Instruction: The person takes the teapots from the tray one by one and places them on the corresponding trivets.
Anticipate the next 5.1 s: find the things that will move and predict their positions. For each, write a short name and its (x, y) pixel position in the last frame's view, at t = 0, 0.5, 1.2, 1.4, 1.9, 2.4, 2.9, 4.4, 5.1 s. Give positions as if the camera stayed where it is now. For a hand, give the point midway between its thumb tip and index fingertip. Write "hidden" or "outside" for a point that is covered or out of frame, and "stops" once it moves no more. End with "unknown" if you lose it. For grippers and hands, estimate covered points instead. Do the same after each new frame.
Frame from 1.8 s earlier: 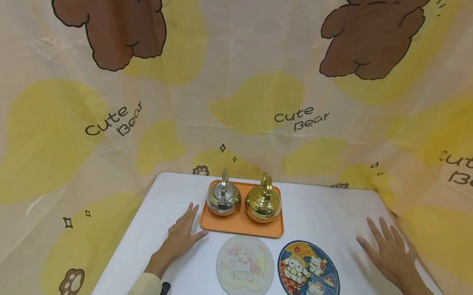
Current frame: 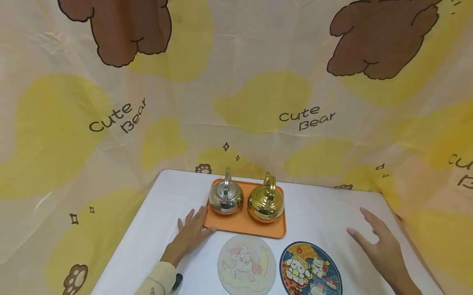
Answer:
right hand: (353, 219) (345, 213) (323, 215) (316, 216) (301, 216) (288, 218) (274, 219) (253, 216) (245, 212)

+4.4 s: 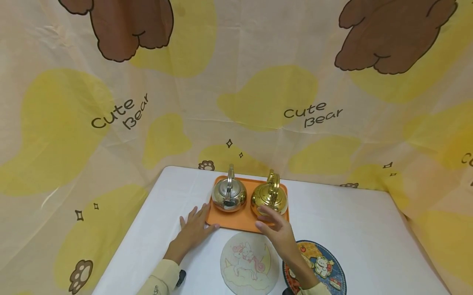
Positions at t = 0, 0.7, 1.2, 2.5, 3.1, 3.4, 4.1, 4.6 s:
right hand: (256, 214) (248, 211) (243, 207) (235, 202) (232, 198) (230, 195) (224, 191) (224, 189)

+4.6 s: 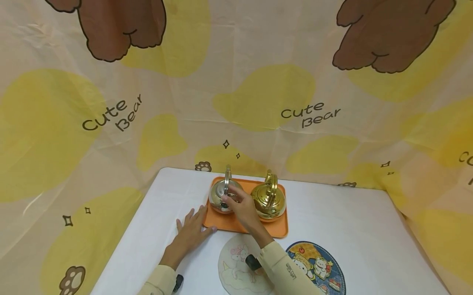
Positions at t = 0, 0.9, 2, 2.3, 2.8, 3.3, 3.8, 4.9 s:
silver teapot: (226, 196) (226, 197) (224, 199) (224, 199) (222, 200) (220, 202) (220, 204) (224, 220)
right hand: (221, 191) (222, 193) (222, 192) (222, 191) (220, 192) (219, 194) (219, 198) (225, 216)

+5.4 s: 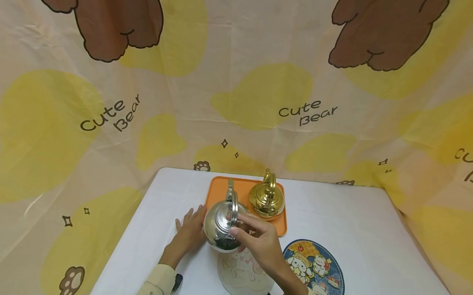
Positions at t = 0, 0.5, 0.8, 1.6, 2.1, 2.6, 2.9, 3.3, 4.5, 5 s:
silver teapot: (226, 225) (230, 231) (232, 234) (239, 245) (241, 252) (244, 257) (245, 259) stops
right hand: (228, 223) (232, 229) (234, 232) (240, 245) (241, 251) (243, 258) (243, 260) (243, 263) (243, 270) (248, 267)

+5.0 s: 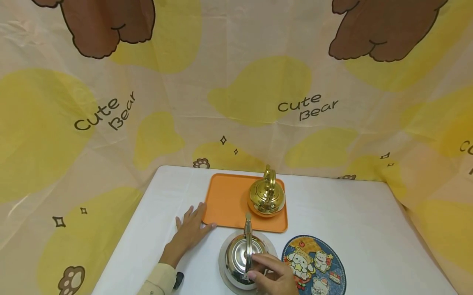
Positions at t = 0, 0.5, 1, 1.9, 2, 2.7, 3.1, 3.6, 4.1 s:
right hand: (248, 265) (256, 252) (263, 236) (271, 213) (271, 210) (274, 200) (273, 197) (271, 193) (269, 192)

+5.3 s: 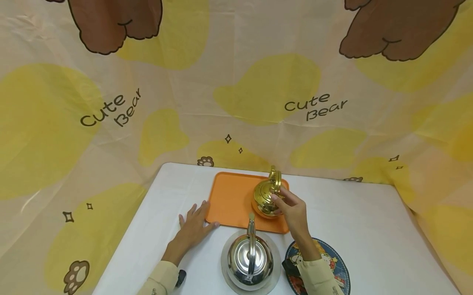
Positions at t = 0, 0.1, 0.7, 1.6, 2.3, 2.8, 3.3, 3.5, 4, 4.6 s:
gold teapot: (271, 197) (271, 198) (274, 201) (278, 202) (283, 203) (287, 207) (290, 211) (292, 213) (296, 218) (303, 226)
right hand: (272, 190) (272, 190) (275, 193) (282, 193) (288, 194) (293, 200) (298, 205) (299, 207) (305, 214) (314, 224)

